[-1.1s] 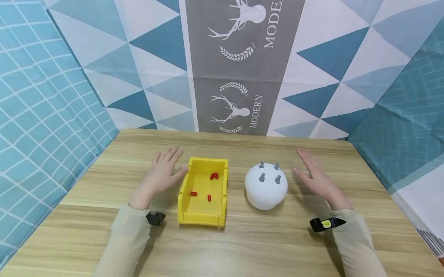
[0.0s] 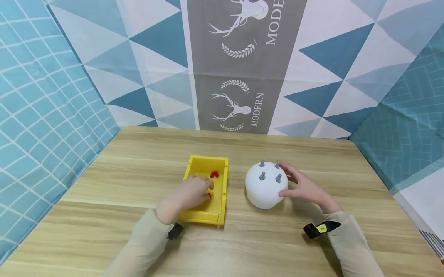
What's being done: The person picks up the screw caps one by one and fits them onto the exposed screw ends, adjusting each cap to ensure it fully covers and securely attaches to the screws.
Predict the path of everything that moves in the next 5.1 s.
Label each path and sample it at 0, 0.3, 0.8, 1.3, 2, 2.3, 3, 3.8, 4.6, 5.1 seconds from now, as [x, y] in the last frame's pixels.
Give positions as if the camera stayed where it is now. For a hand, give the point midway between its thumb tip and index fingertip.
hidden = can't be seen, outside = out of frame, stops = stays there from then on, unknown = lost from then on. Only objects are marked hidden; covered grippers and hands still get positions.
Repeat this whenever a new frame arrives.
small red screw cap: [209, 196] [209, 196] hidden hidden hidden hidden hidden hidden [256, 161] [262, 158]
left hand: [206, 195] [206, 198] [207, 198] [207, 194] [210, 180] [215, 174] [228, 167] [243, 161] [252, 159] [259, 158]

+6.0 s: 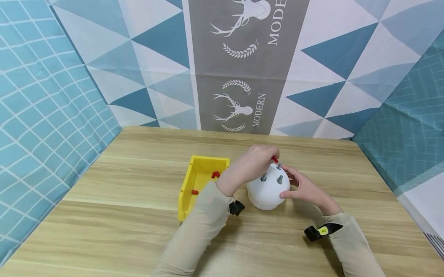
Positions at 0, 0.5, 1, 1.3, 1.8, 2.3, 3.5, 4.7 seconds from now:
left hand: [272, 160] [274, 162] [279, 161] stops

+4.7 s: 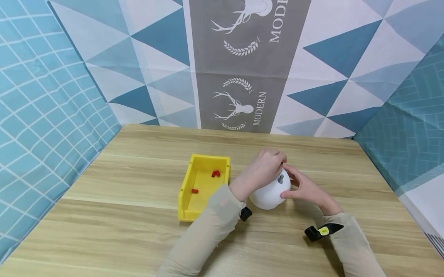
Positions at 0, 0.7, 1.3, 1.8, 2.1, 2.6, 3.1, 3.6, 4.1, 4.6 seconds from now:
left hand: [280, 163] [272, 161] [260, 165] [238, 167] [228, 167] [215, 170] [208, 179] [202, 187] [199, 188] [200, 195]

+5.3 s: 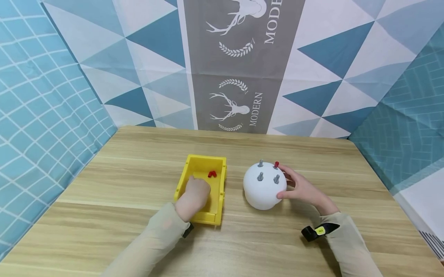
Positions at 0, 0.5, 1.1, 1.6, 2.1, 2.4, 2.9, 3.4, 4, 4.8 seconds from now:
left hand: [196, 196] [195, 194] [198, 190] [205, 178] [226, 165] [234, 161] [247, 162] [252, 159] [253, 157] [257, 157]

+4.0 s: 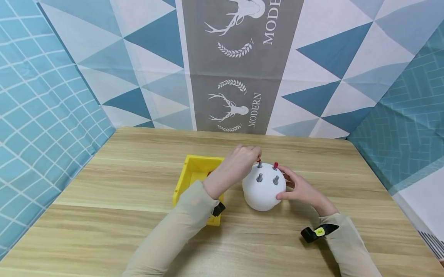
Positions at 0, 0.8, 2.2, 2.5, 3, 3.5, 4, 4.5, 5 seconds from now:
left hand: [252, 158] [257, 158] [259, 161] [259, 161] [259, 162] [259, 163] [260, 163] [258, 163] [244, 158]

